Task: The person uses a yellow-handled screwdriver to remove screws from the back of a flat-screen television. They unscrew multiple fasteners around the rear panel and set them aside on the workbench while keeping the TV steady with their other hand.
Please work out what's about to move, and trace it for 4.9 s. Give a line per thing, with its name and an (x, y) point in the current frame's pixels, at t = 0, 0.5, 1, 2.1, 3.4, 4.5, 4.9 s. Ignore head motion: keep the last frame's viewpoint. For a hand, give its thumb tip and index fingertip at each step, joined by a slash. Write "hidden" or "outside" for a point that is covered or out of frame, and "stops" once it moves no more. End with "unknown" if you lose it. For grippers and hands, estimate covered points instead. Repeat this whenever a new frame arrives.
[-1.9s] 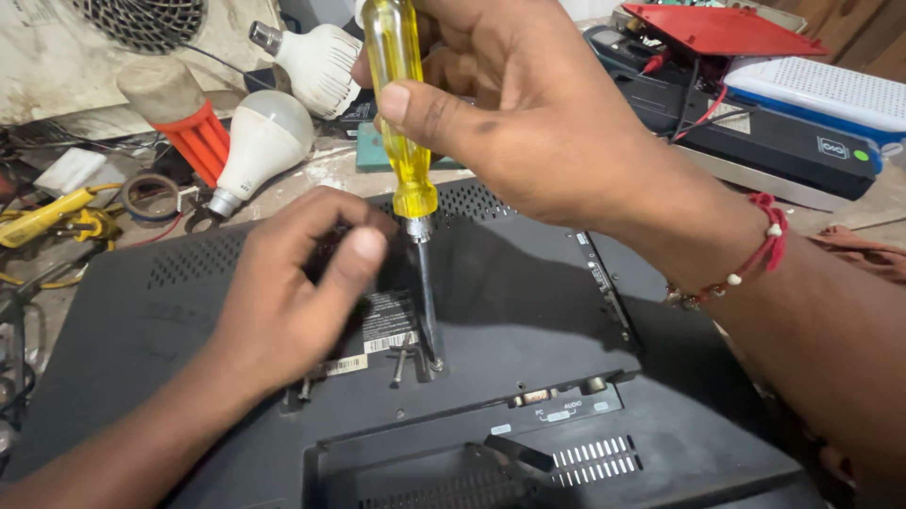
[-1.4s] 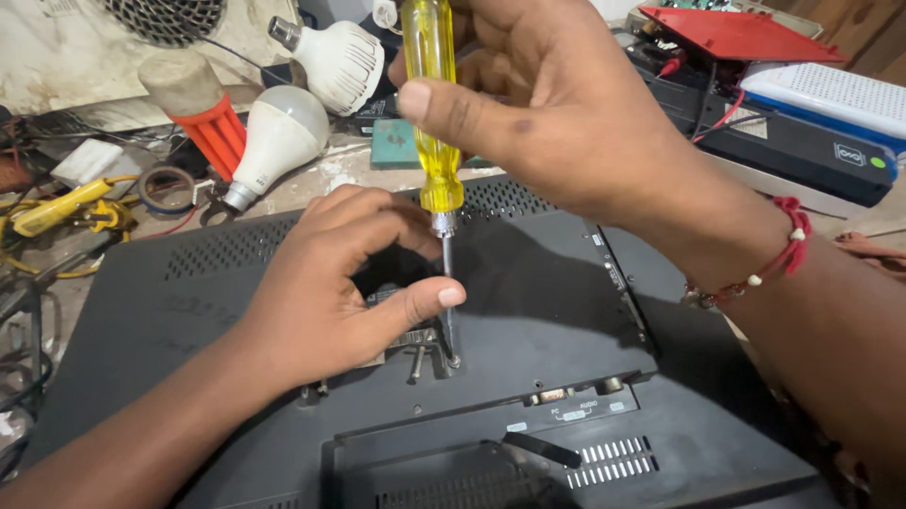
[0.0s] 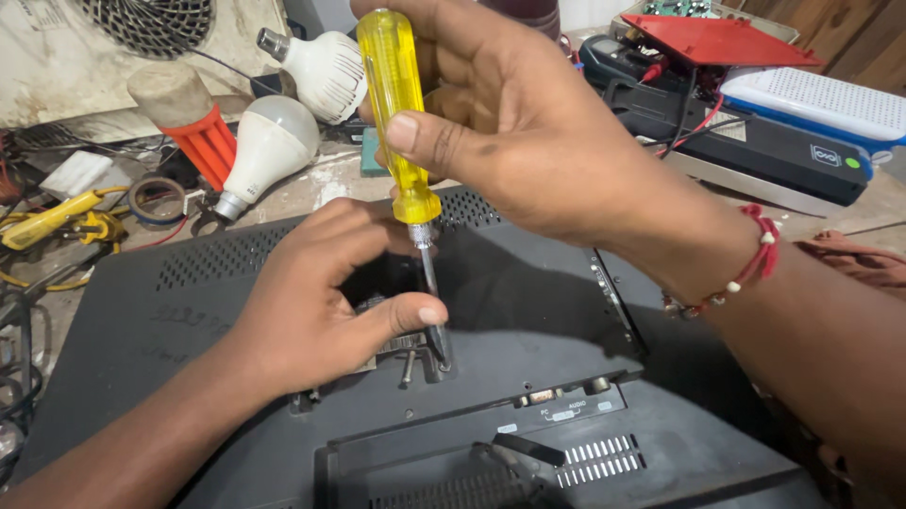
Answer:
yellow-handled screwdriver: (412, 184) (409, 181) (408, 184) (401, 192) (390, 193) (380, 208) (635, 124)
left hand: (437, 315)/(415, 260) (442, 333)/(446, 282) (447, 340)/(446, 280) (443, 343)/(444, 278) (393, 240)/(407, 219) (389, 245)/(400, 221) (307, 216)/(296, 188)
right hand: (387, 130)/(362, 9) (381, 123)/outside (381, 131)/(354, 6) (383, 158)/(352, 7) (359, 166)/outside (377, 154)/(327, 37) (579, 120)/(599, 138)

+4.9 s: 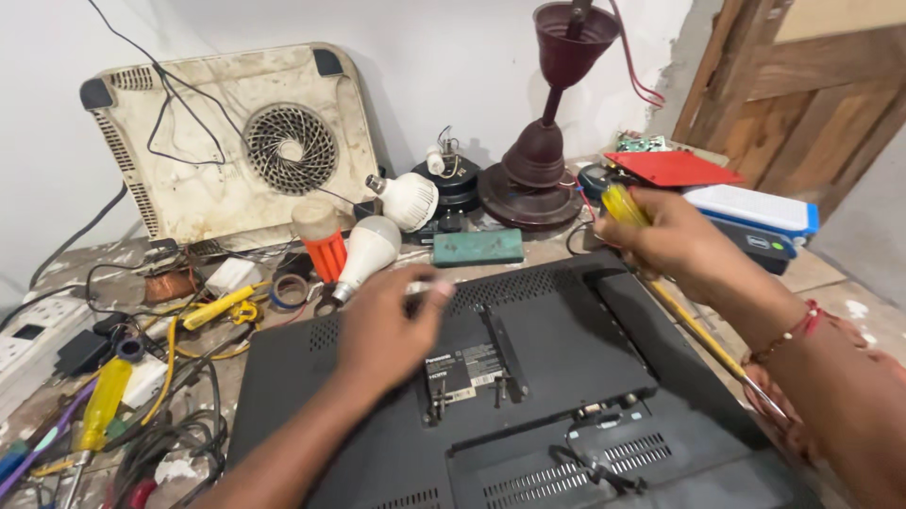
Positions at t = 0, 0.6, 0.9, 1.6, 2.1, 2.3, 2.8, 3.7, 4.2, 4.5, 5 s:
yellow-handled screwdriver: (633, 226) (672, 265) (661, 272) (664, 268) (679, 248) (690, 239) (763, 253) (792, 218) (773, 196) stops
black flat-screen television: (488, 399) (488, 399) (488, 399) (494, 411) (491, 410) (493, 413) (482, 402) (443, 383) (415, 393) (407, 384) (423, 386)
left hand: (440, 288)/(426, 273) (296, 333)/(249, 349) (308, 323)/(251, 351) (272, 319)/(269, 335) (257, 304)/(250, 320) (241, 297)/(239, 318) (171, 268)/(186, 288) (60, 231)/(55, 215) outside/(12, 194) (179, 133)/(142, 184) (375, 164)/(306, 136)
right hand: (598, 225)/(611, 235) (645, 275)/(668, 286) (640, 283)/(657, 295) (638, 275)/(660, 292) (651, 254)/(662, 269) (666, 250)/(678, 266) (716, 200)/(706, 216) (754, 145)/(754, 165) (738, 163)/(737, 178) (733, 167)/(727, 178) (732, 169)/(718, 176)

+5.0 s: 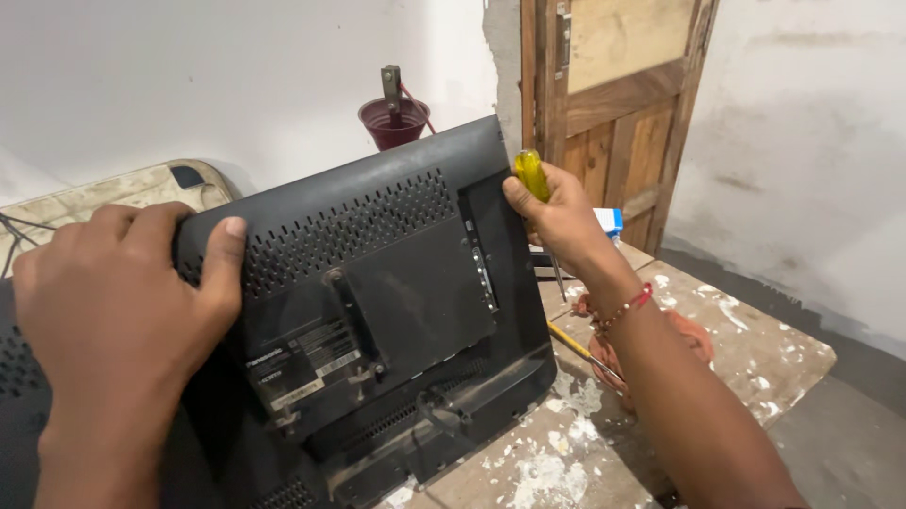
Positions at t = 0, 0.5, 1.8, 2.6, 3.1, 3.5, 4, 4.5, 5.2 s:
yellow-handled screwdriver: (538, 195) (549, 193) (412, 406) (488, 447) (478, 451) (477, 459) (473, 465) (477, 440) (474, 437)
left hand: (233, 228)/(174, 220) (258, 249)/(191, 212) (274, 251)/(172, 213) (300, 244)/(192, 207) stops
right hand: (508, 182)/(506, 188) (515, 178)/(520, 191) (333, 445)/(387, 366) (469, 443)/(516, 439) (467, 453)/(507, 452) (462, 462)/(497, 463) (458, 471)/(491, 474) (461, 455)/(528, 438) (455, 459)/(529, 432)

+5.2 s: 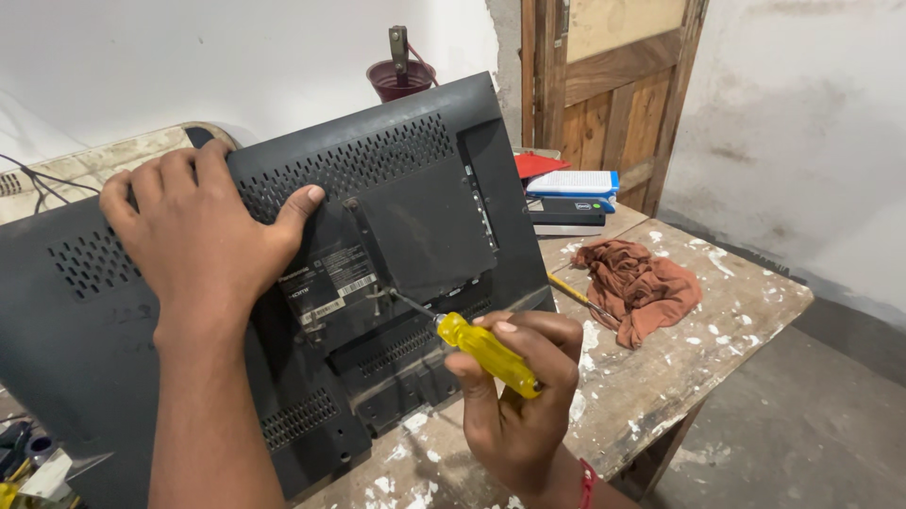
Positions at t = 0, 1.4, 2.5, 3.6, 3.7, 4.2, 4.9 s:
yellow-handled screwdriver: (466, 338) (471, 336) (454, 294) (426, 311) (431, 308) (453, 321) (472, 315)
left hand: (312, 198)/(212, 159) (307, 198)/(207, 158) (287, 201)/(194, 165) (311, 191)/(214, 146) (313, 190)/(217, 146) (316, 192)/(218, 148) (308, 192)/(210, 156)
right hand: (451, 360)/(511, 328) (491, 369)/(540, 321) (456, 310)/(477, 244) (431, 356)/(426, 298) (437, 357)/(420, 313) (456, 358)/(478, 324) (486, 351)/(491, 294)

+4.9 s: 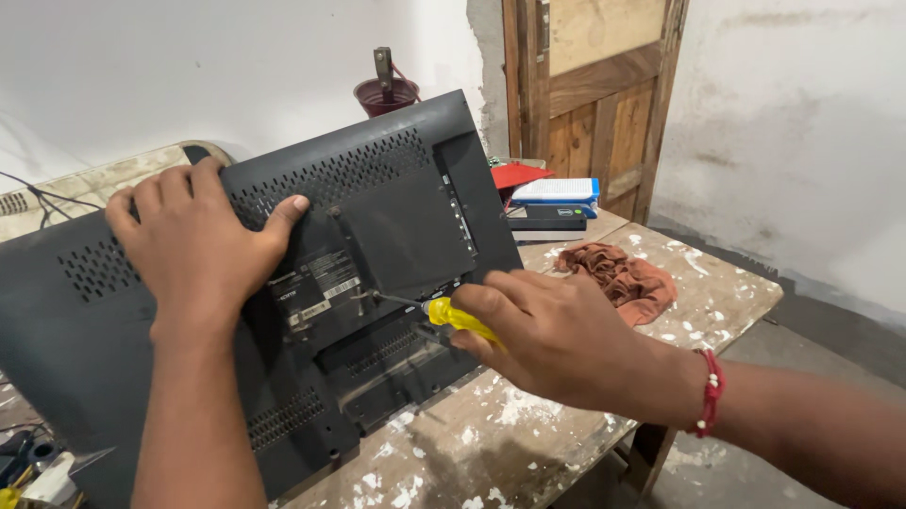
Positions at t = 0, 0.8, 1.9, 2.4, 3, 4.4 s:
left hand: (298, 204)/(207, 173) (297, 206)/(202, 173) (296, 207)/(204, 169) (298, 207)/(204, 173) (296, 208)/(203, 173) (277, 214)/(188, 187)
right hand: (462, 348)/(464, 294) (453, 331)/(488, 315) (460, 343)/(459, 297) (457, 328)/(470, 273) (450, 345)/(455, 263) (443, 345)/(439, 291)

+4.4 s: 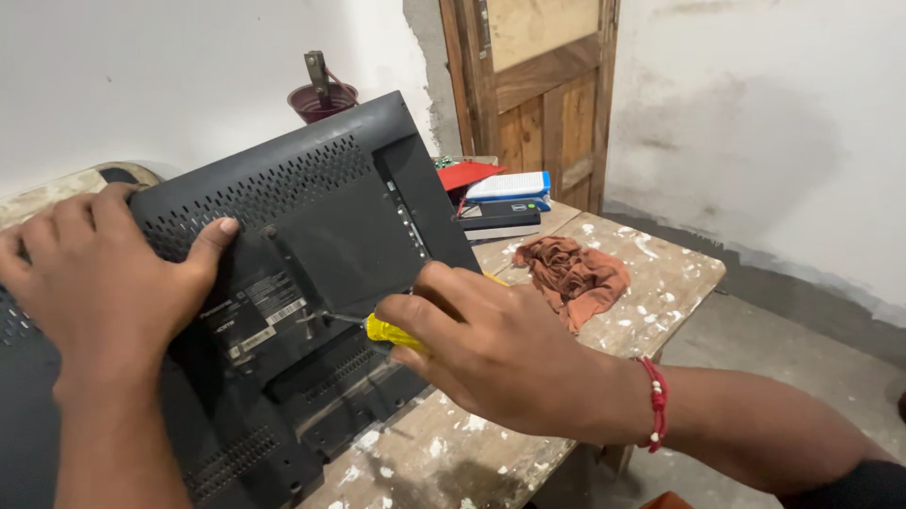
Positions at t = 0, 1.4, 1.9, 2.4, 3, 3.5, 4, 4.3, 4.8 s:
left hand: (216, 236)/(108, 215) (234, 227)/(119, 203) stops
right hand: (400, 361)/(389, 307) (405, 353)/(408, 296) (411, 359)/(414, 305) (418, 361)/(412, 305) (412, 356)/(415, 317) (412, 356)/(416, 309) (406, 365)/(405, 294) (412, 364)/(411, 310) (401, 354)/(410, 297)

